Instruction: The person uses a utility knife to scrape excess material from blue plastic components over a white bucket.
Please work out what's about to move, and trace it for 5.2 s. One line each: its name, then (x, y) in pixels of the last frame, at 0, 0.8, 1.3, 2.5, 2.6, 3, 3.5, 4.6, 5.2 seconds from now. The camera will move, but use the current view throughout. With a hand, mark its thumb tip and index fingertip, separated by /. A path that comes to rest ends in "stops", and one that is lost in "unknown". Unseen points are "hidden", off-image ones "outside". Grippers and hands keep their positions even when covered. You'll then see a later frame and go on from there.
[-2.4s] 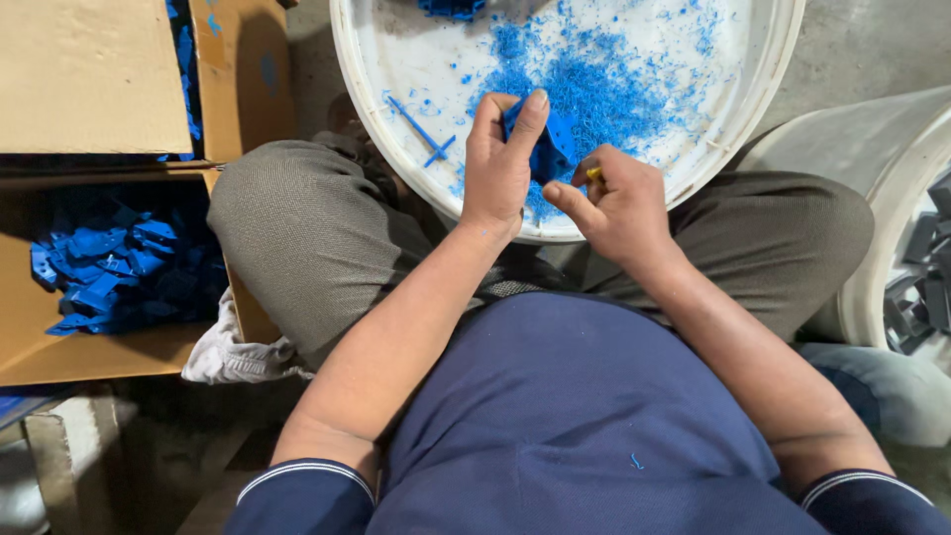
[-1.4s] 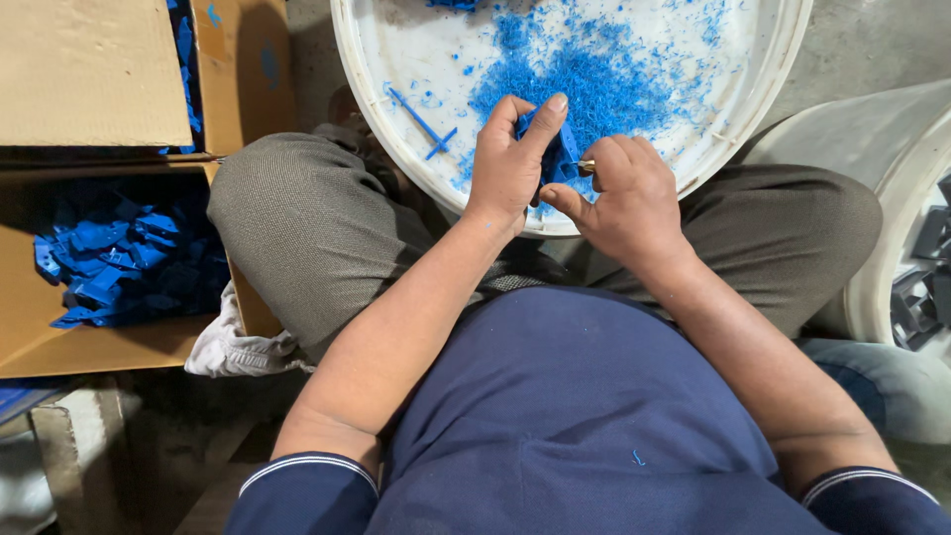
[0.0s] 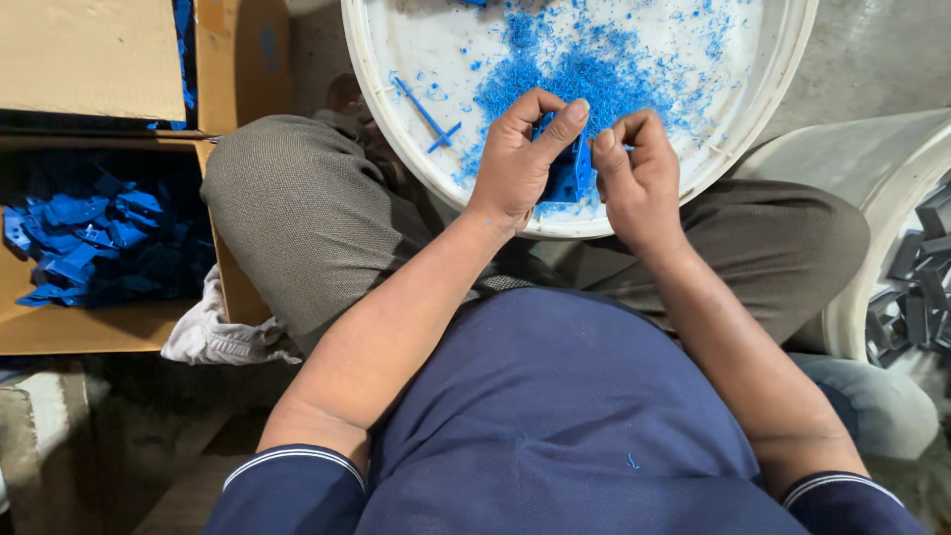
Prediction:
blue plastic component: (571, 163) (584, 142) (590, 114) (582, 105) (589, 95) (589, 104) (580, 112) (581, 95) (547, 86)
yellow utility knife: (624, 150) (649, 178) (665, 155) (633, 134) (629, 130) (626, 129) (611, 141) (607, 107) (595, 133)
left hand: (581, 113)/(573, 130) (591, 91)/(581, 104) (602, 49)/(592, 58) (591, 58)/(573, 68) (607, 54)/(583, 56) (580, 24)/(563, 83) (574, 28)/(556, 87) (590, 74)/(575, 83) (542, 47)/(530, 52)
right hand: (603, 135)/(611, 147) (588, 189)/(619, 132) (605, 161)/(626, 108) (598, 161)/(603, 138) (600, 143)/(593, 137) (572, 165)/(612, 130) (562, 158)/(611, 147) (593, 116)/(575, 118) (597, 145)/(583, 142)

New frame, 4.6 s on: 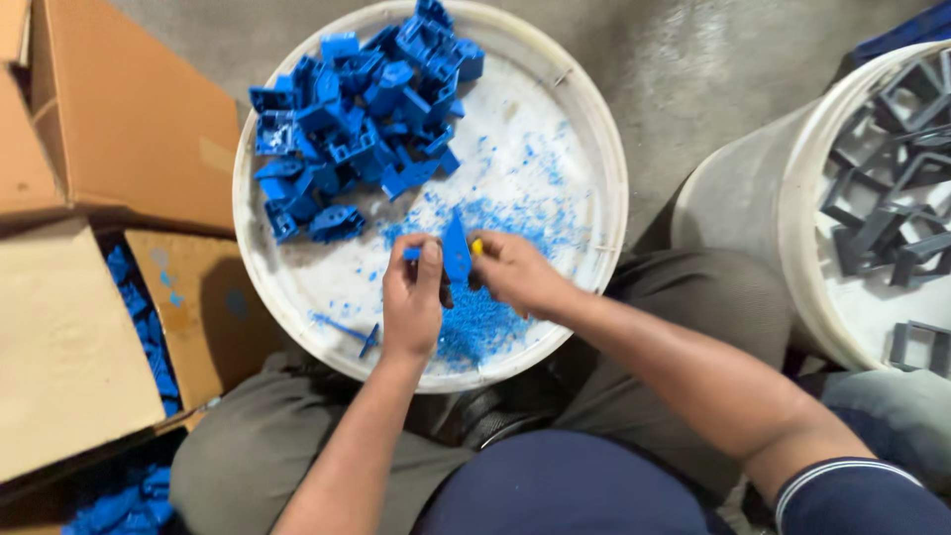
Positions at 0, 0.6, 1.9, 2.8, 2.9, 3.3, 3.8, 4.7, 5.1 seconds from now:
blue plastic component: (449, 254) (409, 268) (429, 272) (428, 278) (427, 278) (428, 268) stops
yellow utility knife: (480, 248) (469, 278) (462, 287) (463, 305) (462, 303) (475, 265) (460, 297) (461, 295) (460, 288)
left hand: (436, 247)/(437, 251) (393, 246)/(385, 252) (407, 255)/(407, 261) (412, 260)/(406, 262) (412, 256)/(406, 257) (414, 246)/(414, 246) (414, 247)/(410, 263) stops
right hand: (470, 260)/(461, 264) (472, 288)/(466, 286) (469, 301)/(468, 291) (468, 321)/(465, 306) (467, 320)/(458, 306) (480, 276)/(474, 280) (465, 307)/(468, 315) (469, 310)/(476, 302) (468, 303)/(473, 295)

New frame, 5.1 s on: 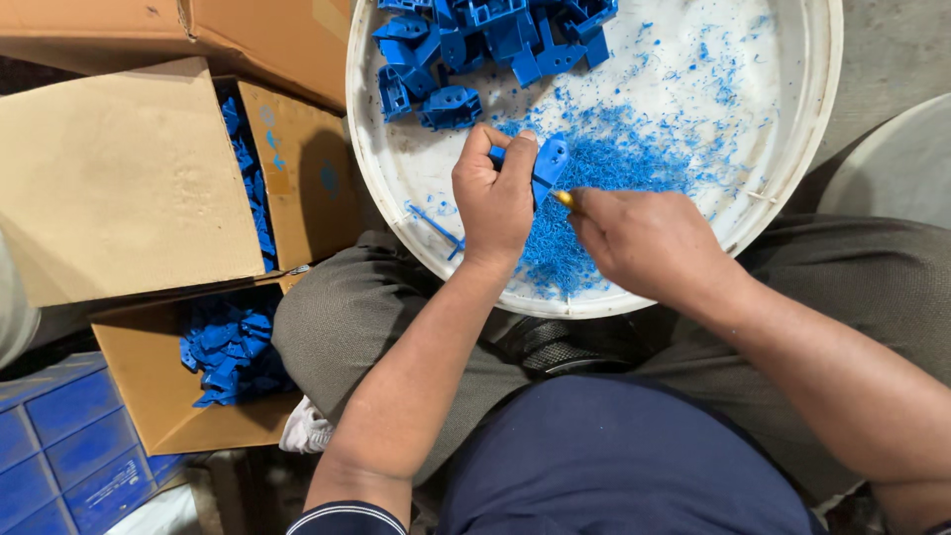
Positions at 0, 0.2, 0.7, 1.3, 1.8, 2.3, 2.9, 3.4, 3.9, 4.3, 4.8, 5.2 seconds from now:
blue plastic component: (542, 165) (542, 163) (544, 164) (571, 181) (558, 161) (551, 189) (555, 187) (551, 174) stops
yellow utility knife: (569, 201) (578, 195) (575, 193) (628, 196) (636, 118) (592, 202) (587, 201) (590, 190) (593, 185) (594, 175) (598, 187) (596, 186)
left hand: (529, 134)/(519, 163) (527, 131)/(516, 163) (526, 132)/(518, 165) (529, 161)/(576, 137) (596, 199)/(567, 122) (573, 245)/(575, 166) (590, 232)/(577, 170) (604, 211)/(574, 162) (620, 208)/(573, 153) (618, 199)/(565, 150) (604, 219)/(572, 153) (605, 220)/(572, 156)
right hand: (575, 221)/(582, 211) (582, 213)/(603, 212) (573, 214)/(587, 192) (602, 174)/(603, 196) (628, 136)/(623, 89) (597, 215)/(598, 188) (596, 209)/(600, 191) (609, 200)/(599, 177) (613, 206)/(600, 176) (615, 190)/(602, 171) (607, 197)/(607, 173) (605, 196)/(605, 177)

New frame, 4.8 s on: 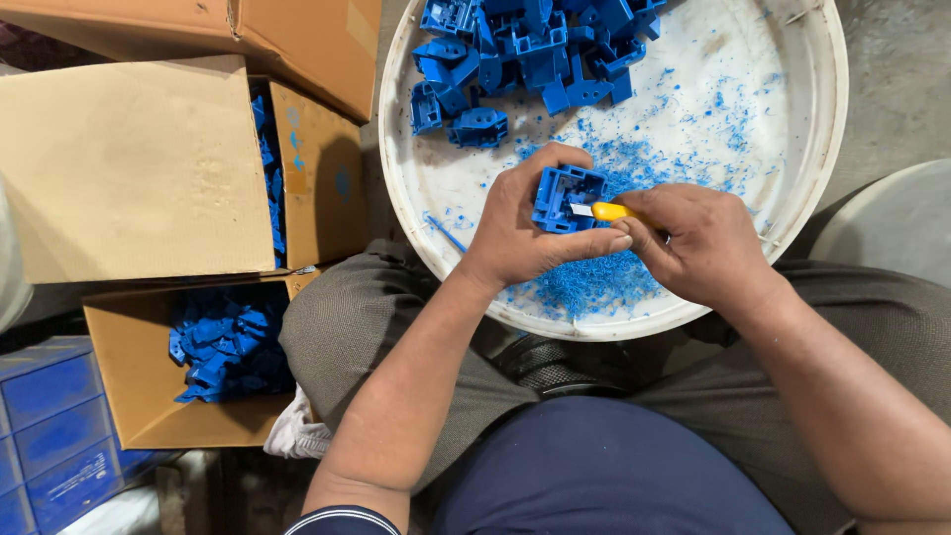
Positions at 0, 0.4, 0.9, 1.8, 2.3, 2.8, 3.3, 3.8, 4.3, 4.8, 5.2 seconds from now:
left hand: (620, 245)/(593, 178) (621, 245)/(593, 181) (622, 227)/(590, 173) (594, 222)/(585, 168) (596, 223)/(588, 171) (592, 223)/(586, 172) (593, 223)/(587, 173) (614, 232)/(582, 180) (624, 224)/(575, 178) (631, 229)/(581, 173) (634, 228)/(585, 172)
right hand: (620, 223)/(622, 200) (618, 222)/(619, 203) (619, 216)/(616, 213) (609, 211)/(626, 219) (608, 212)/(630, 221) (608, 212)/(627, 220) (609, 209)/(630, 218) (612, 219)/(605, 193) (616, 214)/(601, 187) (618, 207)/(615, 211) (619, 206)/(616, 212)

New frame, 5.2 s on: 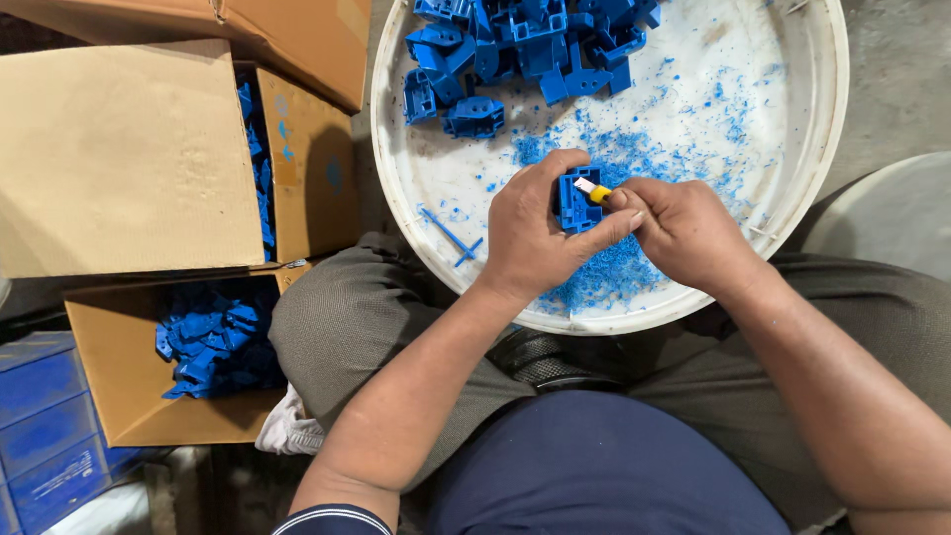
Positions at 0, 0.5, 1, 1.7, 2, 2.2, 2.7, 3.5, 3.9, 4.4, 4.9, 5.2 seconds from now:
yellow utility knife: (602, 195) (595, 196) (613, 198) (608, 197) (607, 195) (607, 195) (600, 205) (605, 209) (601, 211) (603, 205) (602, 217) (605, 213)
left hand: (636, 221)/(586, 164) (624, 206)/(584, 165) (618, 220)/(586, 163) (618, 217)/(587, 163) (617, 216)/(585, 164) (617, 217)/(588, 166) (608, 231)/(593, 170) (602, 244)/(597, 180) (614, 239)/(596, 176) (608, 248)/(590, 175) (607, 251)/(599, 182) (612, 254)/(602, 174)
right hand: (620, 199)/(616, 205) (610, 206)/(612, 223) (625, 207)/(616, 186) (628, 206)/(611, 182) (625, 206)/(612, 183) (624, 205)/(614, 183) (614, 212)/(614, 215) (610, 223)/(614, 193) (620, 219)/(611, 201) (610, 213)/(614, 207) (608, 227)/(613, 211) (611, 223)/(616, 209)

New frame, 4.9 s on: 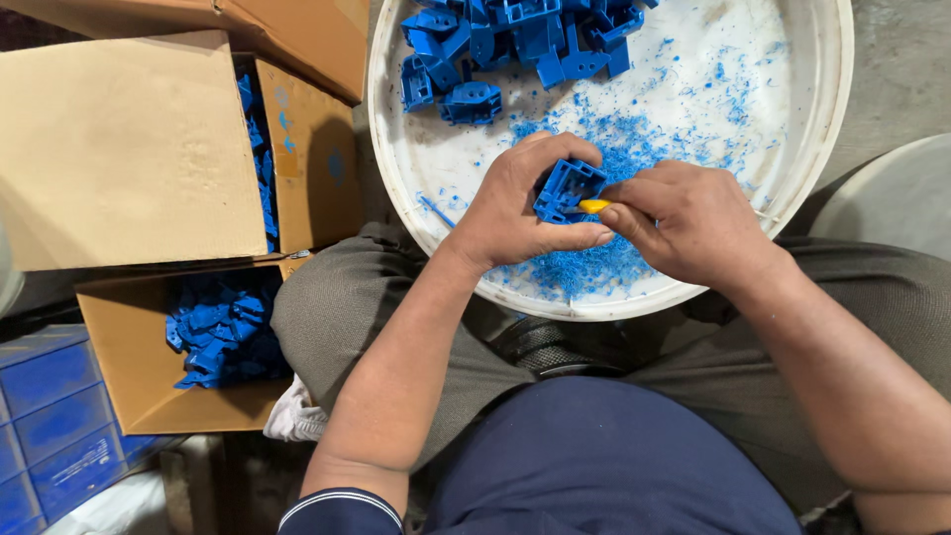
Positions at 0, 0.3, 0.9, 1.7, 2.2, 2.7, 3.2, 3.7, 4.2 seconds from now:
blue plastic component: (569, 192) (572, 191) (641, 189) (619, 160) (628, 191) (596, 179) (598, 188) (592, 177) (588, 194)
yellow utility knife: (599, 207) (601, 203) (683, 140) (676, 127) (675, 162) (666, 157) (651, 178) (650, 203) (666, 194)
left hand: (604, 239)/(595, 170) (609, 242)/(598, 162) (636, 254)/(655, 179) (627, 200)/(612, 152) (648, 222)/(629, 162) (594, 198)/(582, 148) (595, 196)/(592, 152) (591, 189)/(577, 147) (599, 203)/(582, 184)
right hand: (605, 216)/(610, 201) (608, 212)/(613, 199) (651, 188)/(659, 150) (647, 150)/(638, 139) (660, 165)/(639, 159) (668, 160)/(652, 149) (645, 180)/(645, 165) (649, 211)/(641, 183) (615, 219)/(654, 190)

